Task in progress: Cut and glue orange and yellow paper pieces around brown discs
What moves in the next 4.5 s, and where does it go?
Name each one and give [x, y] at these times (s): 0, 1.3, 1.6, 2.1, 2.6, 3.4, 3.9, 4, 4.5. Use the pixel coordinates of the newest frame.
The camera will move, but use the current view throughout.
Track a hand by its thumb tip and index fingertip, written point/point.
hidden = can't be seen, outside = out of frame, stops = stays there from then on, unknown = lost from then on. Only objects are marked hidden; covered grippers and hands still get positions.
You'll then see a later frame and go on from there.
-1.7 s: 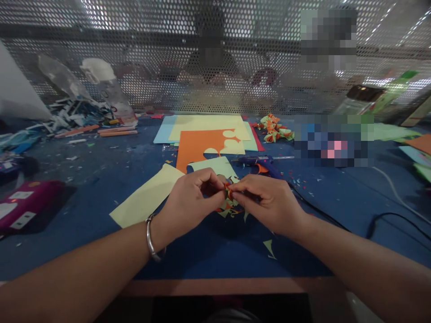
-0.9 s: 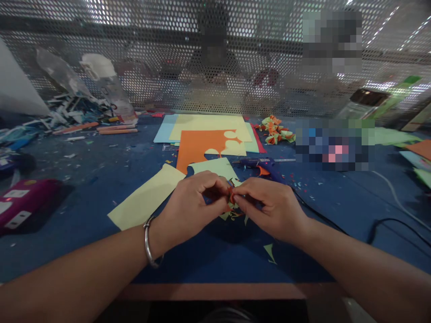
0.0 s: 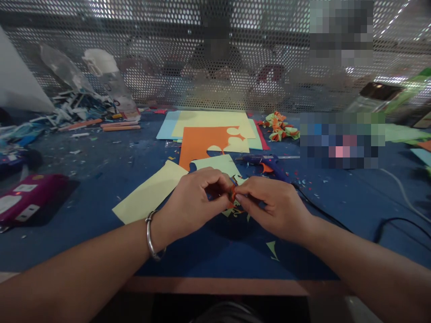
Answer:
folded orange paper flower piece: [233, 193] [232, 192] [235, 193] [235, 191] [236, 190] [224, 173] [223, 171] [223, 170] [220, 168]
blue hot glue gun: [268, 161] [268, 161] [268, 161] [268, 161] [268, 161] [266, 161] [263, 160] [265, 159] [262, 154]
left hand: [227, 197]/[230, 197] [223, 193]/[225, 197] [223, 195]/[225, 198] [223, 193]/[225, 196] [224, 193]/[227, 197] [221, 179]/[214, 178] [223, 177]/[213, 177] [224, 176]/[214, 176] [219, 174]/[212, 173]
right hand: [239, 197]/[235, 201] [240, 195]/[231, 195] [242, 195]/[233, 196] [241, 193]/[233, 194] [241, 191]/[234, 196] [260, 167]/[270, 162] [264, 168]/[274, 162] stops

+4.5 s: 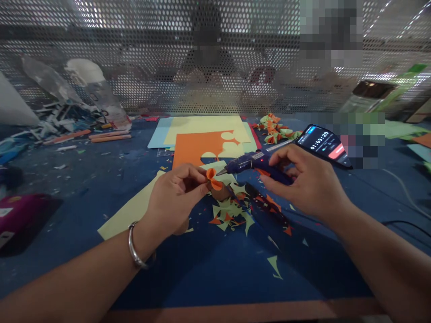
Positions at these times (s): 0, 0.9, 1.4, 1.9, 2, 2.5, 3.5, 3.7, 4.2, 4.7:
folded orange paper flower piece: [213, 179] [214, 181] [213, 180] [213, 181] [213, 182] [202, 168] [208, 173] [210, 174] [213, 178] [215, 180]
left hand: [212, 185]/[204, 185] [210, 187]/[206, 188] [210, 187]/[206, 188] [211, 187]/[207, 188] [211, 187]/[206, 189] [205, 173]/[195, 174] [210, 177]/[201, 176] [211, 180]/[204, 178] [214, 183]/[207, 182] [216, 185]/[207, 183]
right hand: [262, 176]/[271, 168] [264, 177]/[273, 174] [265, 177]/[274, 175] [266, 176]/[275, 176] [266, 176]/[275, 176] [266, 170]/[279, 169] [239, 221]/[232, 220] [239, 225]/[234, 229] [245, 223]/[242, 229] [253, 228]/[247, 232]

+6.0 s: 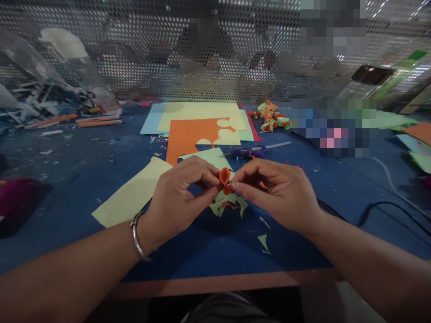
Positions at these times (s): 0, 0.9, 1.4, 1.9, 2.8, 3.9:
folded orange paper flower piece: [225, 179] [225, 181] [222, 178] [220, 176] [244, 152] hidden
small pale yellow-green paper piece: [232, 182] [232, 185] [230, 180] [230, 175] [250, 153] hidden
left hand: [218, 184]/[221, 192] [217, 186]/[220, 194] [214, 183]/[213, 185] [214, 180]/[211, 179] [214, 178]/[210, 186] [218, 184]/[214, 192]
right hand: [234, 186]/[235, 186] [233, 187]/[232, 188] [233, 187]/[231, 182] [233, 181]/[233, 175] [254, 159]/[256, 165] [321, 134]/[319, 139]

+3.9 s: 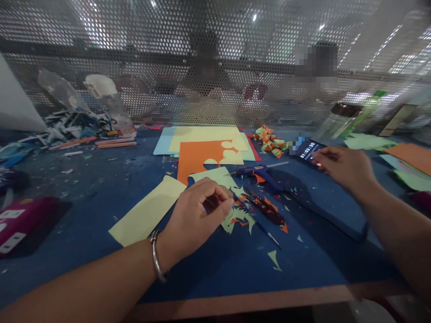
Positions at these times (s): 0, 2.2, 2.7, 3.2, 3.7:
black smartphone with cable: [313, 153] [342, 190] stops
larger brown disc: [227, 194] [227, 194] [223, 193] [220, 188] [214, 201]
left hand: [230, 200]/[227, 208] [216, 187]/[217, 181] [220, 200]/[219, 186] [223, 197]/[221, 175] [214, 209]/[218, 193]
right hand: [315, 156]/[313, 159] [363, 207]/[373, 199] [257, 208]/[258, 206] [257, 204]/[259, 203] [265, 197]/[268, 202]

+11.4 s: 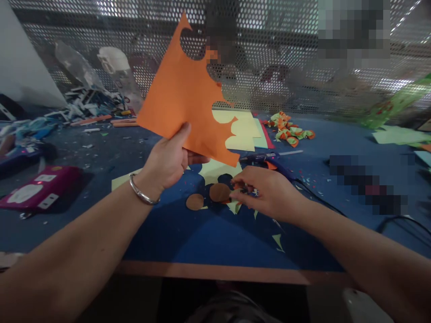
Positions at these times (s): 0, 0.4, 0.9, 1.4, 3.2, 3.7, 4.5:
larger brown disc: [220, 192] [222, 183] [239, 173] [237, 174] [232, 168] [214, 153] [227, 161]
orange paper sheet with round cutouts: [185, 100] [191, 100] [211, 123] hidden [205, 114] [180, 95] [189, 105]
dark red-handled scissors: hidden hidden hidden hidden hidden [269, 186] [263, 169]
left hand: [195, 124]/[201, 117] [199, 125]/[212, 123] [232, 158]/[236, 154] unknown
right hand: [233, 195]/[233, 187] [228, 189]/[227, 188] [246, 164]/[243, 170] [243, 167]/[242, 166] [245, 165]/[245, 173] [269, 188]/[271, 192] [259, 177]/[266, 180]

